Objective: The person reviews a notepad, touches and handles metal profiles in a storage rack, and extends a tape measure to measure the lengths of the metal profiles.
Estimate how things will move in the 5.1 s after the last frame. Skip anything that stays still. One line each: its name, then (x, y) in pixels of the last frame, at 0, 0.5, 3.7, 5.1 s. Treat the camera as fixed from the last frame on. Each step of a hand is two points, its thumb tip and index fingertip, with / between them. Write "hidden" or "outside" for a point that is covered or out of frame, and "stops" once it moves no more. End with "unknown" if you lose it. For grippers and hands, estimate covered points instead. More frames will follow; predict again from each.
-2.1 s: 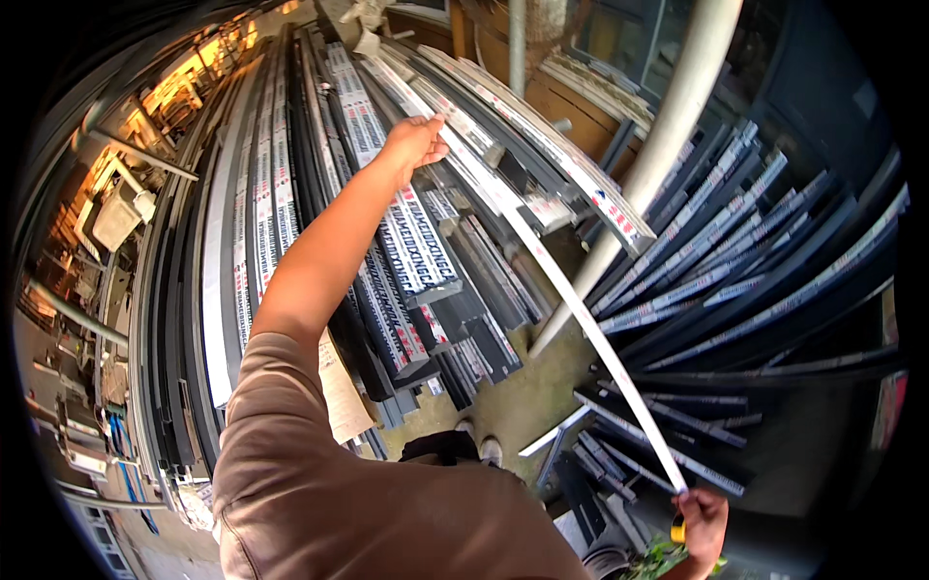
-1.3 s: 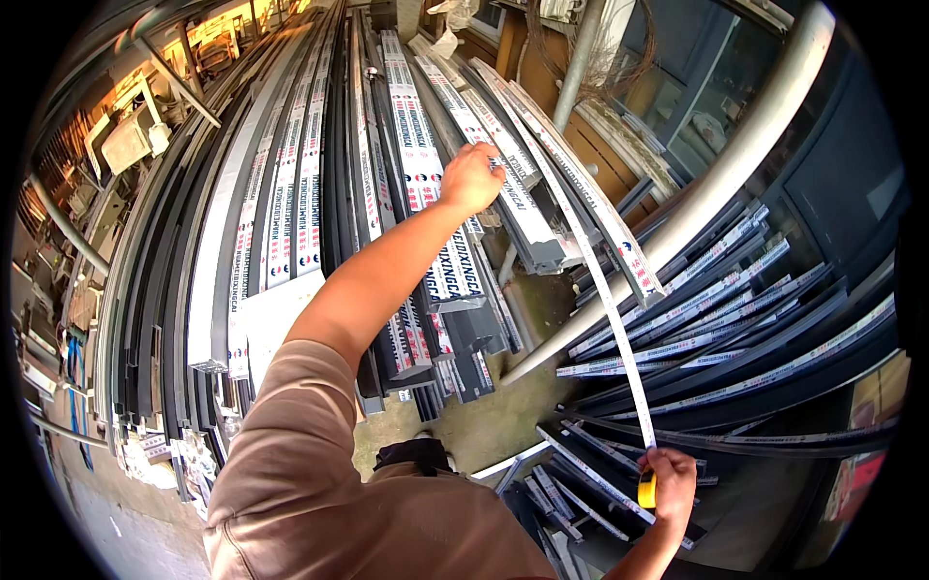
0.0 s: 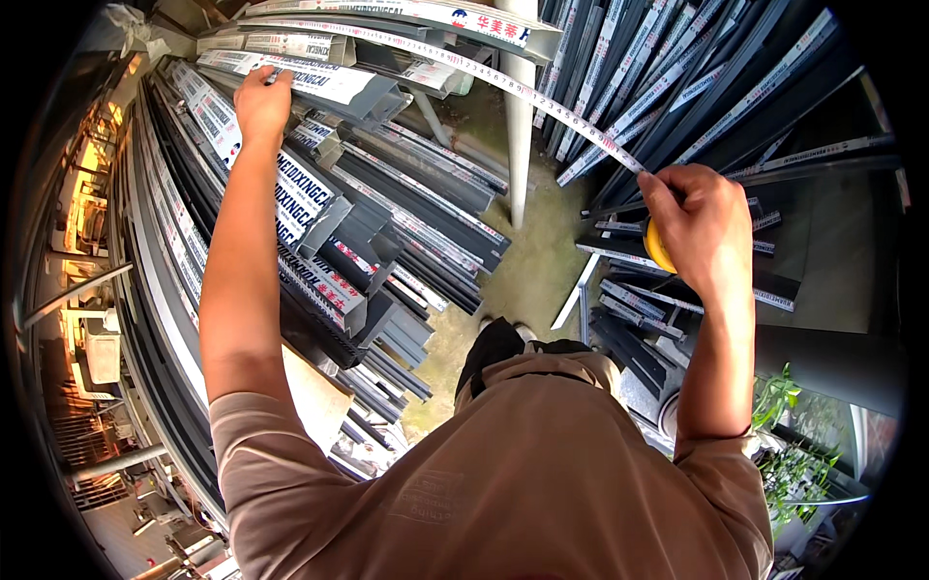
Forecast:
yellow tape measure: (660, 245) (664, 237) (655, 232) (617, 199)
left hand: (285, 72)/(269, 71) (291, 71)/(274, 68) (237, 560)/(212, 534) (644, 575)/outside
right hand: (648, 180)/(659, 194) (655, 174)/(668, 183) (630, 171)/(633, 197) (582, 133)/(592, 158)

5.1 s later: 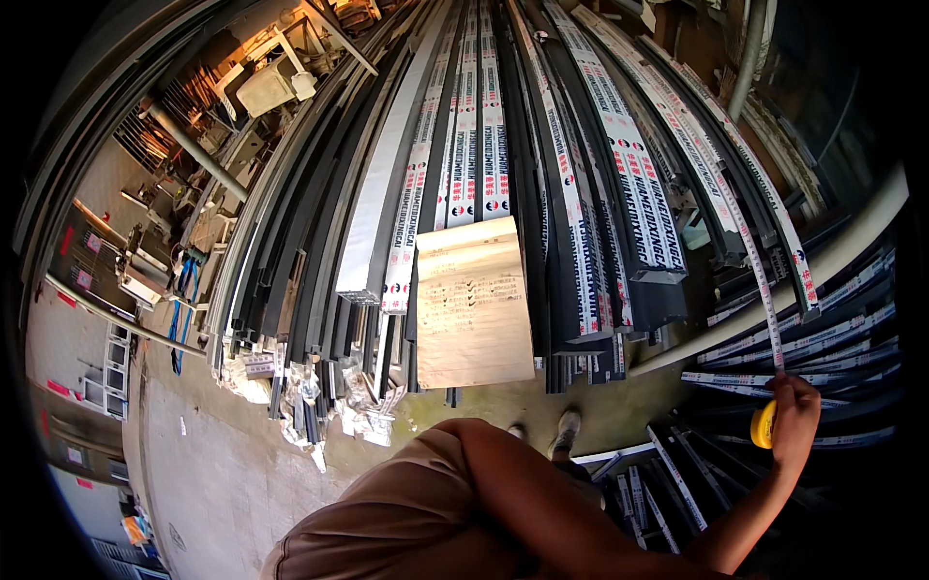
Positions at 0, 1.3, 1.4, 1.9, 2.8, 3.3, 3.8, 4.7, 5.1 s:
yellow tape measure: (764, 425) (755, 432) (756, 427) (767, 425) (734, 428) (747, 433) (733, 450) (695, 470) (695, 468)
wide metal profile with printed white film: (627, 151) (627, 151) (627, 151) (627, 151) (627, 151) (629, 146) (559, 103) (610, 144) (618, 143)
right hand: (785, 377)/(773, 393) (775, 383)/(765, 393) (774, 382)/(766, 387) (788, 378)/(777, 387) (754, 385)/(740, 394) (762, 393)/(750, 402) (751, 412)/(738, 420) (713, 438)/(703, 442) (711, 438)/(704, 440)

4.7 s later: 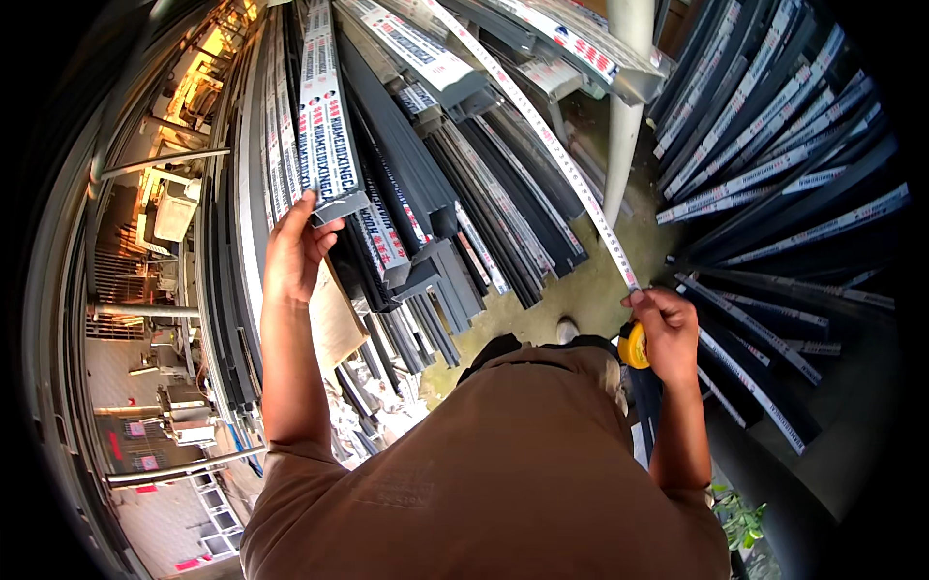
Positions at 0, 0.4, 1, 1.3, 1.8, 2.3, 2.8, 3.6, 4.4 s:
yellow tape measure: (633, 345) (634, 342) (640, 333) (647, 326) (644, 319) (650, 313) (654, 320) (642, 330) (645, 342)
wide metal profile with printed white film: (322, 109) (338, 97) (274, 126) (263, 118) (234, 159) (280, 164) (258, 153) (245, 123) (245, 123)
dark gray metal profile: (395, 138) (395, 138) (395, 138) (395, 138) (395, 138) (395, 138) (395, 138) (395, 138) (318, 159)
left hand: (305, 193)/(320, 193) (322, 178)/(322, 176) (264, 208)/(270, 197) (261, 187)/(262, 168) (227, 253)/(228, 227) (404, 286)/(353, 237) (383, 239)/(347, 188) (474, 236)/(481, 189) (357, 267)/(335, 251)
right hand: (636, 299)/(628, 307) (637, 298)/(631, 304) (642, 288)/(634, 298) (651, 273)/(641, 285) (644, 271)/(635, 282) (652, 265)/(643, 277) (657, 271)/(647, 282) (647, 279)/(637, 290) (650, 294)/(641, 306)

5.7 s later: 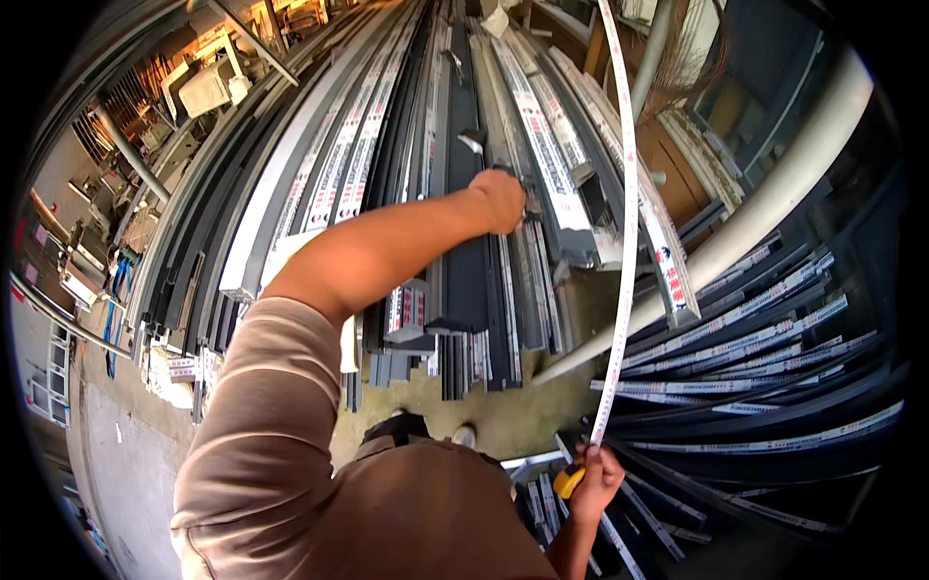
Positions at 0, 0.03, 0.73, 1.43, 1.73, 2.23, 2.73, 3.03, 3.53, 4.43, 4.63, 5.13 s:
yellow tape measure: (569, 480) (568, 484) (569, 485) (572, 471) (575, 469) (570, 455) (571, 456) (582, 467) (584, 486) (516, 509) stops
gray metal profile with printed white film: (501, 138) (499, 134) (502, 106) (488, 59) (452, 17) (429, 95) (457, 113) (459, 125) (475, 257) (466, 298) (480, 312) (486, 327)
left hand: (515, 227)/(503, 208) (514, 226)/(504, 208) (502, 199)/(501, 200) (472, 55)/(460, 53) (425, 9)/(412, 8) (379, 169)/(370, 159) (439, 176)/(416, 171) (420, 181)/(427, 199) (508, 439)/(500, 416) (509, 426)/(510, 419) stops
right hand: (594, 449)/(581, 452) (594, 450)/(582, 453) (593, 456)/(581, 460) (592, 440)/(582, 442) (600, 436)/(586, 441) (588, 423)/(577, 429) (590, 425)/(578, 432) (596, 430)/(583, 436) (587, 442)/(571, 454) (531, 461)/(535, 466) (530, 470)/(532, 476) (532, 467)/(533, 467)

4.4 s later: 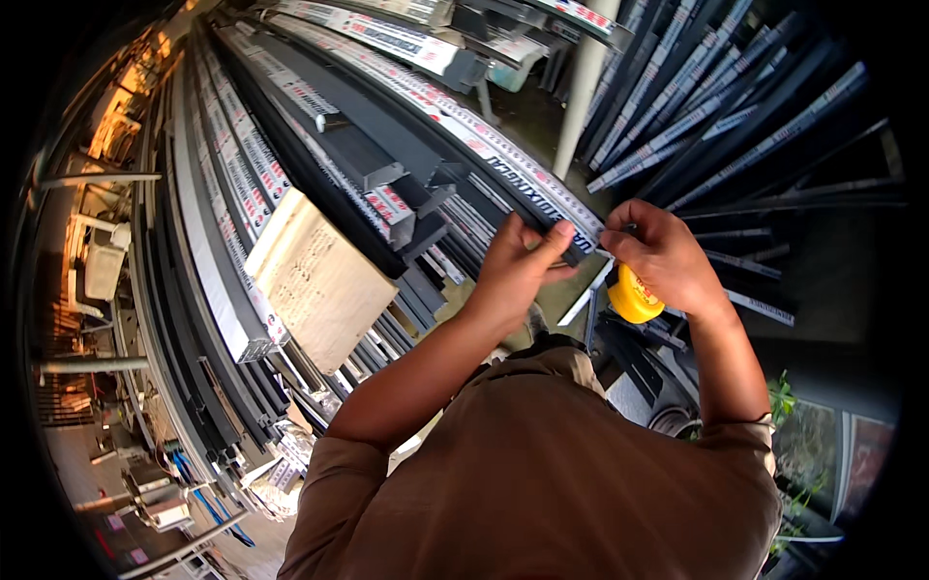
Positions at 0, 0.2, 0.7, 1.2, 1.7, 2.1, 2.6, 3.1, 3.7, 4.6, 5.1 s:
yellow tape measure: (634, 294) (635, 306) (634, 302) (660, 292) (657, 279) (665, 275) (671, 282) (698, 311) (693, 357) (506, 476) (467, 481)
gray metal profile with printed white film: (436, 119) (450, 121) (460, 125) (495, 143) (449, 120) (455, 119) (458, 125) (435, 124) (444, 111) (248, 313) (253, 373)
left hand: (564, 225)/(559, 223) (566, 228)/(563, 223) (563, 230)/(565, 226) (555, 291)/(563, 285) (431, 439)/(436, 444) (431, 424)/(435, 425) (492, 319)/(495, 297) (534, 165)/(524, 159) (536, 160)/(489, 143) (354, 389)/(313, 361) (338, 421)/(316, 398)
right hand: (608, 238)/(615, 245) (614, 250)/(619, 260) (613, 247)/(612, 252) (637, 237)/(633, 236) (631, 230)/(621, 231) (637, 228)/(630, 229) (642, 227)/(637, 235) (664, 242)/(654, 224) (653, 284)/(643, 236) (466, 455)/(447, 424) (425, 469)/(413, 443)

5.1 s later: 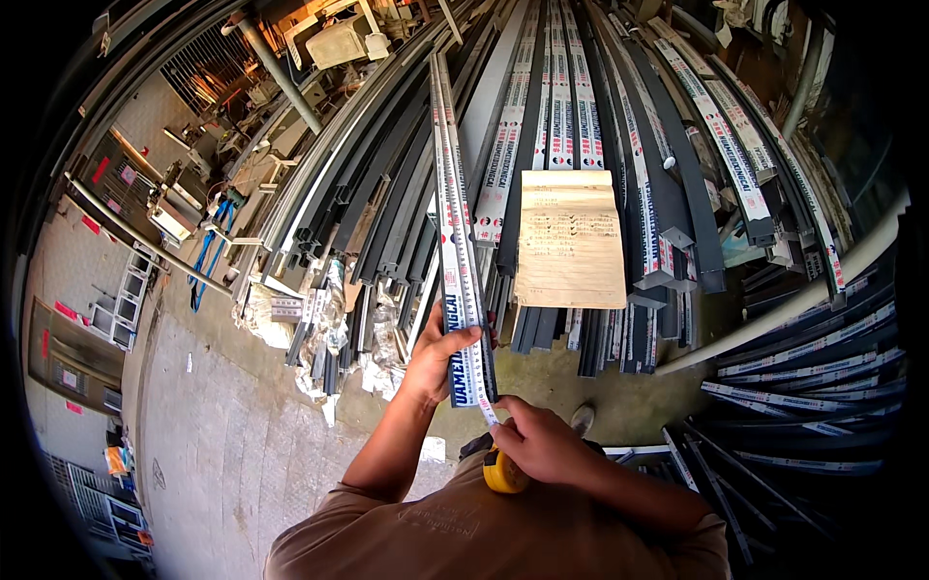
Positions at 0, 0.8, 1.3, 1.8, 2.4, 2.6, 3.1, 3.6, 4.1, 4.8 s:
yellow tape measure: (505, 471) (522, 437) (701, 489) (767, 484) (764, 476) (753, 477) (756, 467) (754, 458) (758, 454) (770, 462)
gray metal profile with printed white film: (453, 232) (476, 148) stops
gray metal profiles with white labels: (729, 145) (729, 145) (729, 145) (729, 145) (711, 147) (706, 145) (688, 96) (674, 97) (669, 101) (667, 108)
left hand: (478, 334)/(471, 302) (393, 302)/(390, 291) (539, 258)/(546, 242) (687, 222)/(688, 207) (738, 162)/(691, 136) (735, 161)/(691, 138) (699, 77)/(695, 88) (684, 99)/(678, 103) (683, 106)/(675, 112) (683, 107)/(665, 106)
right hand: (493, 433)/(497, 407) (525, 392)/(515, 384) (700, 453)/(684, 459) (769, 456)/(753, 464) (781, 441)/(761, 456) (769, 444)/(753, 456) (767, 435)/(754, 444) (766, 426)/(754, 434) (770, 421)/(757, 431) (781, 425)/(770, 432)

